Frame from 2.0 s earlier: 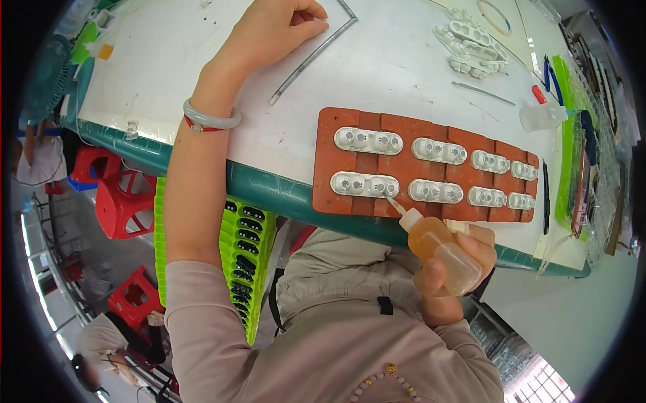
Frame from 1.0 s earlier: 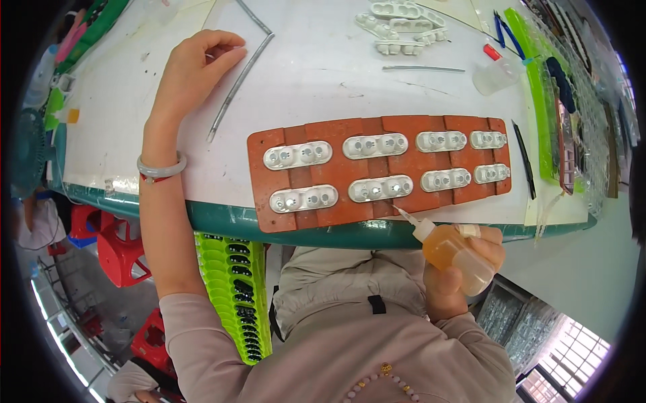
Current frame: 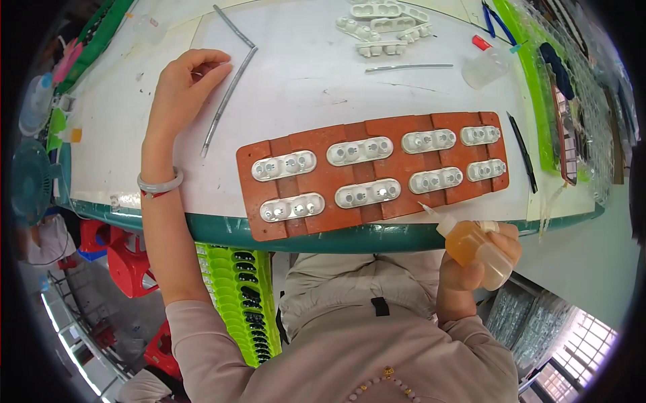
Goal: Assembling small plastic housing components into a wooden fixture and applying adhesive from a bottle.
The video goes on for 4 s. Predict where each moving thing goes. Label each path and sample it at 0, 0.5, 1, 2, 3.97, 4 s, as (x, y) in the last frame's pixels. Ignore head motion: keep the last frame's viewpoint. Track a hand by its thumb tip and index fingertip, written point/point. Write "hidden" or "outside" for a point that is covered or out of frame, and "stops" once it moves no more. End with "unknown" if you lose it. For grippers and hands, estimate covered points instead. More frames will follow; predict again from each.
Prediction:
squeeze bottle of amber glue: (475, 251) (481, 241) (487, 243) (518, 233) (530, 218) (530, 217)
left hand: (224, 68)/(224, 61) (219, 69)/(219, 61) (217, 69)/(217, 61) (208, 70)/(210, 63) (201, 69)/(203, 65) (201, 69)/(203, 64)
right hand: (465, 271)/(491, 233) (468, 252)/(494, 222) (472, 250)/(499, 225) (511, 239)/(528, 220) (519, 221)/(541, 208) (518, 222)/(540, 207)

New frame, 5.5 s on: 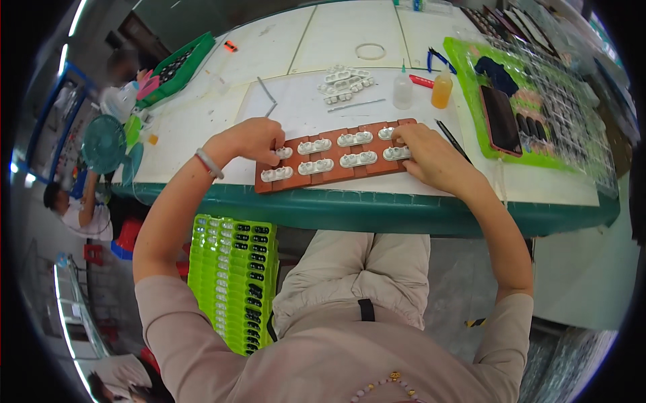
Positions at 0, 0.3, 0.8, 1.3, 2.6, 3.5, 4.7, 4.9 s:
white oval plastic housing: (282, 153) (286, 150) (237, 147) (218, 339) (211, 327) hidden (207, 325) (207, 325)
white oval plastic housing: (277, 174) (277, 174) (277, 174) (277, 174) (277, 174) (277, 174) (245, 160) (218, 250)
white oval plastic housing: (358, 158) (358, 158) (358, 158) (358, 158) (358, 158) (358, 158) (289, 261) (261, 241)
white oval plastic housing: (397, 153) (394, 153) (401, 146) (231, 258) (210, 245) hidden (208, 246) (208, 246)
left hand: (277, 158)/(272, 151) (279, 156)/(270, 149) (231, 163)/(230, 149) (223, 342)/(221, 339) (219, 327)/(214, 331) (238, 214)/(233, 204) (250, 177)/(243, 159) (227, 256)/(217, 245)
right hand: (408, 161)/(398, 137) (409, 156)/(392, 140) (421, 146)/(405, 123) (245, 256)/(238, 244) (220, 241)/(216, 235) (364, 188)/(362, 170) (306, 271)/(299, 251) (270, 247)/(269, 233)

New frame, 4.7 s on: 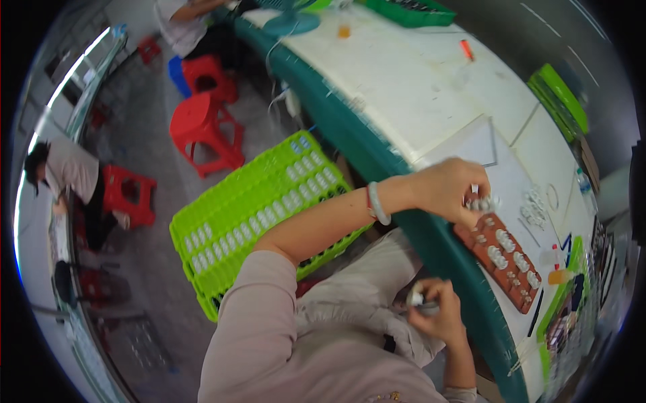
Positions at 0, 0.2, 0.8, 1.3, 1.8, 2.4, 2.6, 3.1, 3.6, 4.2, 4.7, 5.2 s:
white oval plastic housing: (505, 241) (505, 241) (505, 241) (505, 241) (505, 241) (500, 240) (505, 238) (263, 246) (210, 252) (217, 221) stops
white oval plastic housing: (521, 262) (521, 262) (521, 262) (521, 262) (521, 262) (521, 262) (521, 262) (521, 262) hidden hidden (515, 259) (557, 265)
white oval plastic housing: (533, 279) (533, 279) (533, 279) (533, 279) (533, 279) (534, 275) (553, 283) (340, 206) (288, 180) hidden hidden hidden
white oval plastic housing: (482, 203) (334, 210) (222, 259) (222, 225) hidden hidden hidden (217, 225) stops
white oval plastic housing: (498, 257) (498, 257) (498, 257) (498, 257) (498, 257) (498, 257) (498, 257) (498, 257) (498, 257) (498, 257) (498, 257) (383, 248)
white oval plastic housing: (417, 298) (371, 236) (294, 175) (283, 177) stops
left hand: (472, 219)/(480, 199) (341, 226)/(338, 205) (226, 269)/(222, 267) (229, 231)/(212, 228) (452, 216)/(463, 201) (490, 238)/(491, 224) (490, 237)/(493, 223) (269, 257)/(272, 249) (215, 261)/(210, 259) (226, 224)/(212, 223) (482, 254)/(501, 242) (494, 263)/(503, 254)
right hand: (408, 309)/(429, 297) (369, 246)/(382, 235) (298, 180)/(303, 166) (327, 240)/(335, 238) (541, 287)/(552, 282) (530, 286)/(539, 271) (543, 294)/(560, 284) (338, 214)/(351, 207) (288, 188)/(293, 176) (373, 263)/(378, 259) (520, 272)/(528, 255) (552, 268)/(561, 251)

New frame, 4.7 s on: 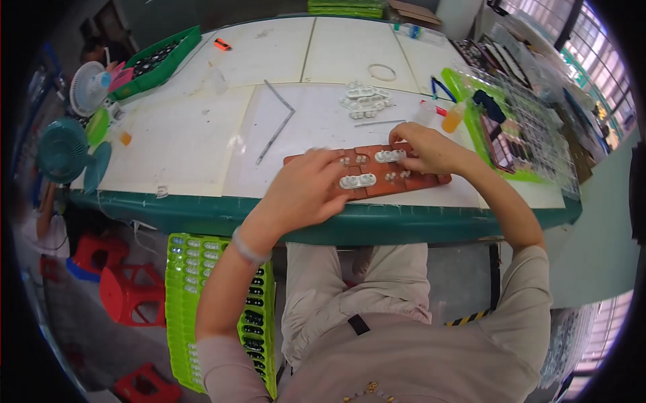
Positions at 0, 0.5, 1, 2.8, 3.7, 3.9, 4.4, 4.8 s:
white oval plastic housing: (390, 156) (434, 119) (200, 287) hidden hidden hidden hidden hidden
white oval plastic housing: (357, 180) (277, 265) (234, 308) hidden hidden hidden hidden hidden
dark blue cloth: (489, 106) (489, 106) (489, 106) (489, 106) (475, 103) (508, 92) (526, 127) (522, 137)
left hand: (340, 195)/(344, 170) (372, 181)/(374, 165) (239, 317)/(237, 311) (345, 207)/(342, 198) (482, 145)/(477, 141) (507, 110)/(500, 113) (521, 101)/(535, 113) (521, 115)/(538, 124)
right hand: (405, 161)/(395, 142) (435, 124)/(427, 103) (210, 293)/(205, 277) (467, 186)/(453, 183) (480, 111)/(491, 96) (518, 88)/(525, 79) (551, 138)/(571, 109) (538, 184)/(560, 161)

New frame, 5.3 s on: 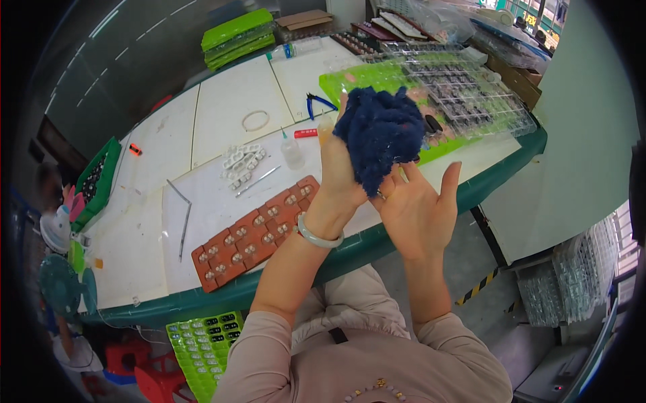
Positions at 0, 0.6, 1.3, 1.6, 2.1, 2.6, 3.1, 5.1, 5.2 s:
dark blue cloth: (380, 133) (386, 133) (394, 85) stops
white oval plastic housing: hidden hidden hidden hidden (211, 204) (200, 208) (213, 227) (207, 254) (207, 254)
white oval plastic housing: hidden hidden hidden hidden (245, 192) (221, 196) (239, 207) (234, 237) (234, 237)
left hand: (347, 99)/(381, 101) (362, 112)/(385, 121) (282, 237)/(279, 223) (241, 183)/(237, 170) (221, 213)/(214, 200) (196, 207)/(208, 200) (205, 224)/(219, 222) (238, 189)/(233, 176) (240, 191)/(234, 177)
right hand: (463, 167)/(403, 136) (472, 183)/(435, 147) (394, 92)/(395, 73) (266, 178)/(258, 169) (255, 191)/(244, 179) (234, 203)/(229, 188) (255, 214)/(245, 199) (296, 175)/(289, 160) (302, 173)/(294, 161)

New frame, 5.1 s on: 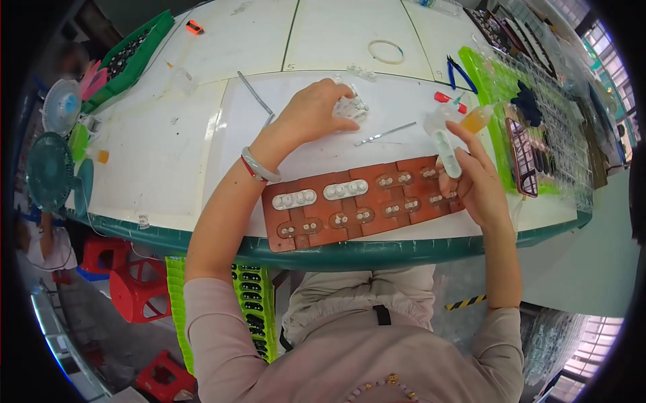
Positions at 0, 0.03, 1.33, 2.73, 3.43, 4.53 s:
white oval plastic housing: (447, 154) (449, 158) (401, 192) (392, 180) stops
white oval plastic housing: (348, 109) (348, 110) (325, 156) (323, 160) (270, 135) (285, 232)
white oval plastic housing: hidden hidden (331, 123) (366, 138) (468, 165) (466, 166)
left hand: (351, 123)/(345, 103) (351, 125)/(346, 105) (308, 162)/(302, 158) (317, 160)/(314, 140) (279, 153)/(281, 132) (349, 113)/(349, 92)
right hand: (457, 154)/(447, 129) (463, 155)/(448, 132) (420, 200)/(416, 188) (386, 148)/(383, 134) (469, 181)/(470, 156) (466, 184)/(470, 169)

